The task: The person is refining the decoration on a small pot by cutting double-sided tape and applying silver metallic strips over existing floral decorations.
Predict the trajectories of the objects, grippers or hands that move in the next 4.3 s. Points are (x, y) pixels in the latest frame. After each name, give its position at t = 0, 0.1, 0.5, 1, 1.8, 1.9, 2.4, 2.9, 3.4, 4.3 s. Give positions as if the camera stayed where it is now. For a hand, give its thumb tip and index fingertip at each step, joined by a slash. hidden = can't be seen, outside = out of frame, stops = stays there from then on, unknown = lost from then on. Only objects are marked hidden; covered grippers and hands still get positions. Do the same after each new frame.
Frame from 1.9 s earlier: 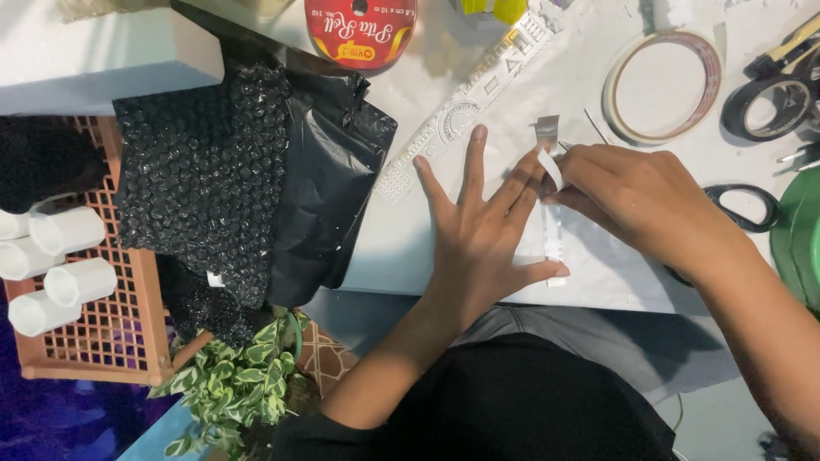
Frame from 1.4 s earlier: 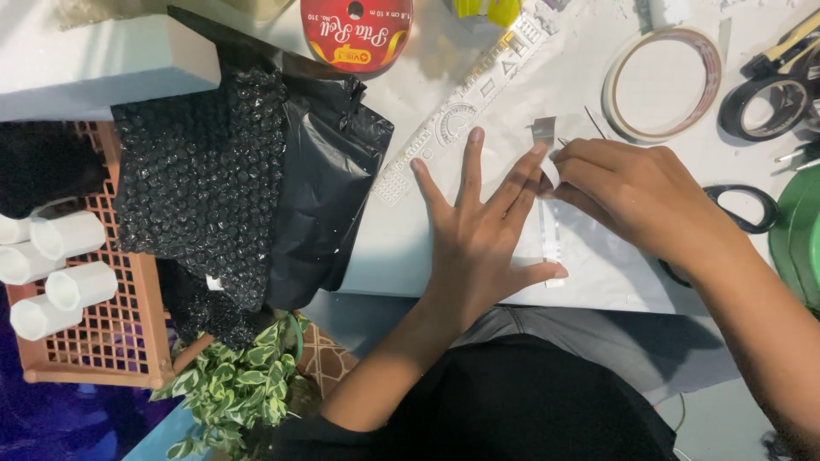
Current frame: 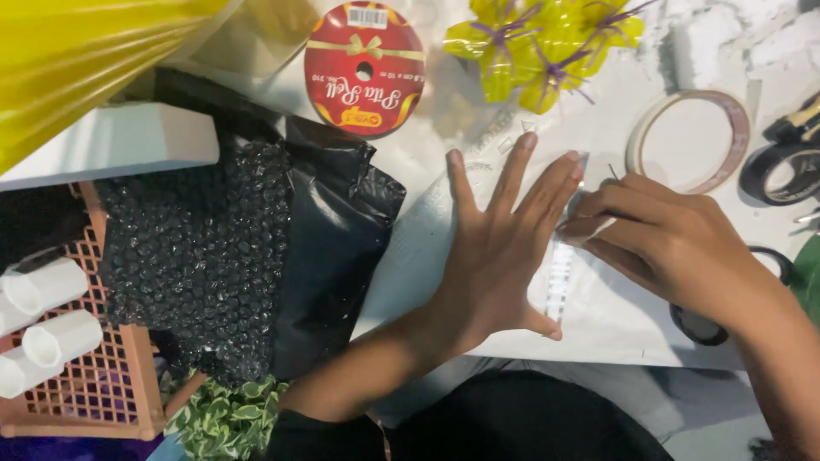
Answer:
silver metallic ribbon strip: (564, 254) (560, 255) (559, 254) (558, 254) (559, 284) (559, 283) (552, 291) (553, 275) stops
white double-sided tape strip: (584, 236) (585, 240) (594, 243) (586, 225) (577, 256) (580, 261) (576, 268) (577, 265) (580, 250) (553, 244)
left hand: (557, 332)/(580, 168) (553, 333)/(578, 169) (553, 334)/(577, 169) (555, 332)/(578, 169) (570, 331)/(562, 234) (566, 299)/(565, 233) (560, 276)/(566, 214) (560, 297)/(564, 198) (559, 304)/(562, 193) (557, 304)/(562, 193)
right hand: (584, 244)/(576, 237) (581, 238)/(575, 237) (571, 239)/(568, 230) (571, 232)/(565, 230) (580, 226)/(567, 231) (572, 232)/(565, 235) (567, 260)/(561, 251) (570, 254)/(557, 251) (561, 251)/(558, 247) (562, 247)/(562, 233)

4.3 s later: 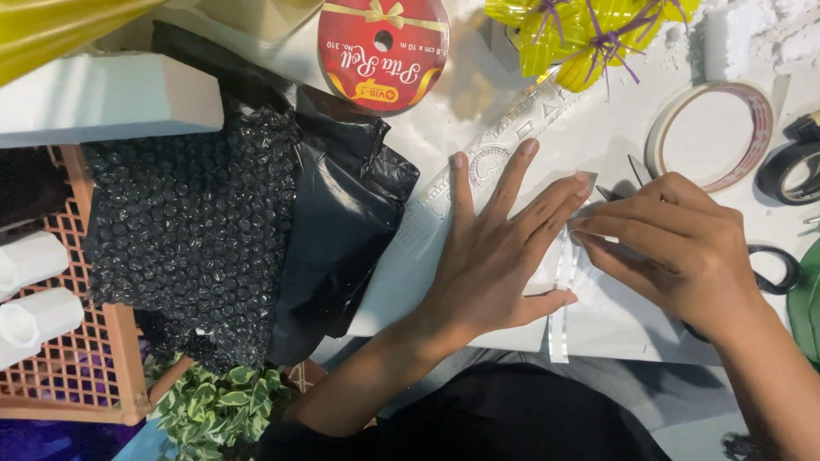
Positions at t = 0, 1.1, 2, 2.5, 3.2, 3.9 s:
white double-sided tape strip: (573, 236) (578, 219) (584, 196) (589, 189) (590, 187) hidden
left hand: (569, 298)/(585, 183) (570, 299)/(584, 180) (571, 298)/(578, 178) (571, 297)/(577, 177) (570, 300)/(577, 179) (543, 290)/(554, 272)
right hand: (581, 239)/(583, 225) (579, 214)/(591, 209) (582, 203)/(597, 189) (585, 196)/(600, 184) (590, 189)/(603, 184) (618, 256)/(625, 256)

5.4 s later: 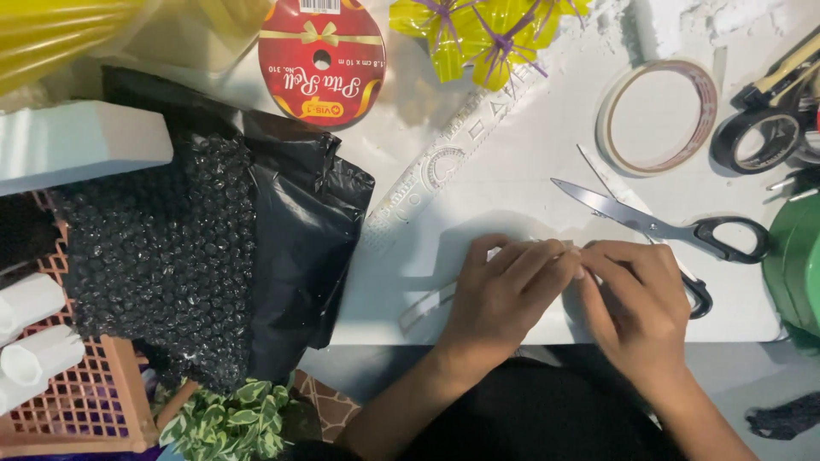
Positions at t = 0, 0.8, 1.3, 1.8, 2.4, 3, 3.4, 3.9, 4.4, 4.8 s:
silver metallic ribbon strip: (442, 296) (434, 278) (435, 279) (438, 281) (437, 282) stops
black-handled scissors: (653, 228) (652, 228) (650, 274) (617, 386) (595, 359) (576, 345) (575, 341) (573, 337) (572, 340) (632, 372)
left hand: (567, 254)/(571, 259) (543, 255)/(559, 253) (541, 258)/(554, 258) (555, 262)/(562, 259) (533, 259)/(556, 256) (539, 264)/(556, 259) (540, 262)/(559, 256) (541, 264)/(557, 259) (540, 263)/(553, 261) (524, 260)/(542, 248)
right hand: (582, 265)/(580, 256) (705, 295)/(734, 243) (668, 362)/(711, 306) (634, 434)/(615, 452) (637, 412)/(574, 429) (611, 391)/(559, 410) (606, 390)/(556, 403) (597, 385)/(557, 402) (592, 386)/(560, 408) (660, 420)/(604, 407)

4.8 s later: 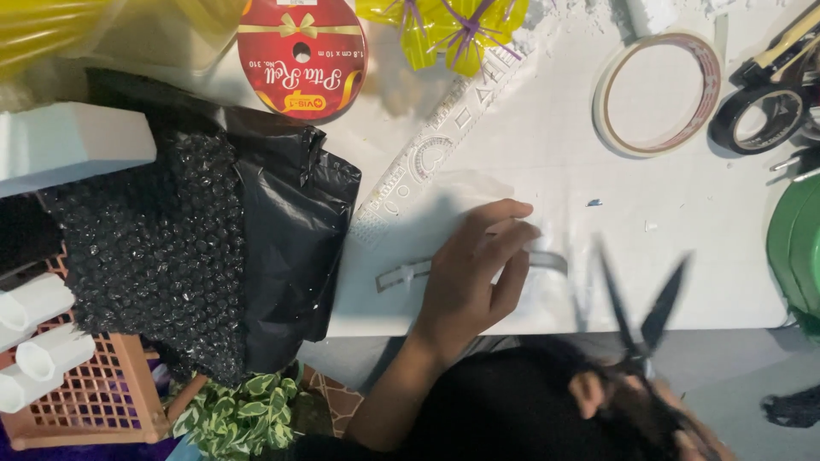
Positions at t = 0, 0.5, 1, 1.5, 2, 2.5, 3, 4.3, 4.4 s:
silver metallic ribbon strip: (425, 268) (424, 264) (501, 253) (508, 253) (528, 260) (523, 261) (521, 258) (520, 258) (513, 257)
black-handled scissors: (637, 357) (682, 252) (647, 233) stops
left hand: (519, 244)/(536, 231) (526, 244)/(542, 228) (536, 249)/(586, 239) (544, 258)/(589, 244) (557, 252)/(565, 221) (555, 251)/(561, 224) (555, 251)/(559, 223) (541, 245)/(560, 221) (533, 244)/(555, 219)
right hand: (668, 406)/(610, 394) (687, 313)/(735, 287) (677, 274)/(710, 240) (600, 247)/(604, 241) (660, 234)/(663, 239) outside outside (815, 241)/(812, 219) (654, 277)/(661, 253)

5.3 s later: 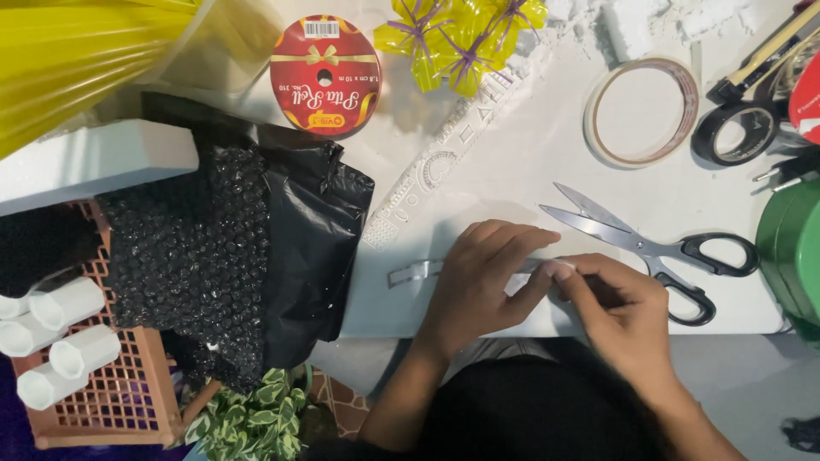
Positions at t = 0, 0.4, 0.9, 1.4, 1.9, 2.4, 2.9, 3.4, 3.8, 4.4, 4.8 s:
silver metallic ribbon strip: (433, 268) (431, 269) (574, 269) (597, 201) (599, 210) (600, 215) (621, 219) (573, 309) (592, 236) (580, 255) (609, 298)
left hand: (553, 263)/(556, 242) (549, 266)/(562, 252) (528, 272)/(524, 261) (492, 209)/(503, 169) (491, 225)/(503, 190) (486, 222)/(473, 191) (488, 233)/(478, 211) (679, 238)/(664, 189) (614, 133)/(611, 142) (613, 163)/(618, 154) (711, 151)/(730, 146)
right hand: (562, 267)/(551, 276) (570, 275)/(546, 267) (635, 264)/(622, 276) (701, 189)/(664, 202) (719, 195)/(684, 206) (714, 204)/(709, 208) (767, 197)/(747, 211) (675, 208)/(658, 198) (686, 131)/(691, 120) (638, 152)/(639, 155) (737, 155)/(749, 131)

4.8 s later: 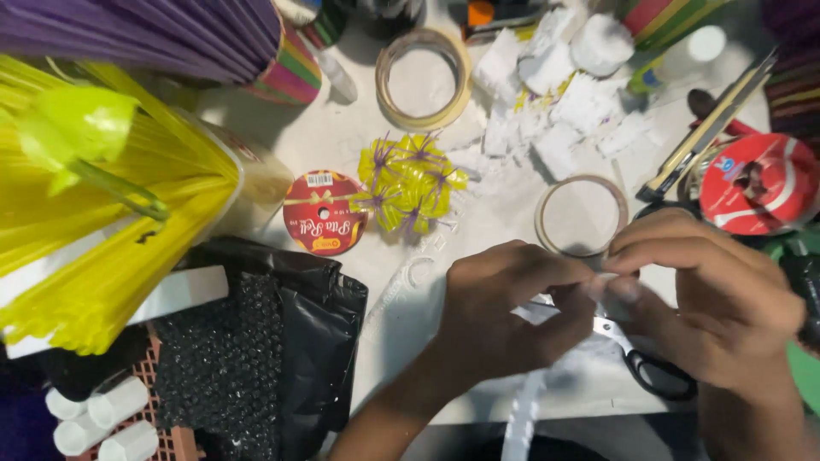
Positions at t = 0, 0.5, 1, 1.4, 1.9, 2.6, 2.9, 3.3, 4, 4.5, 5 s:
silver metallic ribbon strip: (528, 403) (611, 343) (564, 303) (572, 278) (553, 282) (519, 332) (524, 334) (526, 336) (530, 336) (532, 335) (558, 316)
left hand: (584, 286)/(588, 287) (622, 233)/(605, 258) (576, 184)/(565, 212) (575, 170)/(576, 184) (577, 169)/(577, 180) (587, 182)/(595, 181) (591, 186)/(597, 178) (591, 183)/(598, 184) (588, 183)/(599, 185) (592, 184)/(600, 186) (581, 174)/(592, 179)
right hand: (612, 283)/(617, 265) (647, 234)/(633, 227) (613, 189)/(617, 173) (606, 164)/(623, 156) (609, 173)/(614, 152) (640, 192)/(626, 173) (648, 182)/(626, 175) (654, 183)/(625, 176) (666, 195)/(631, 185) (660, 188)/(627, 181) (630, 185)/(617, 187)

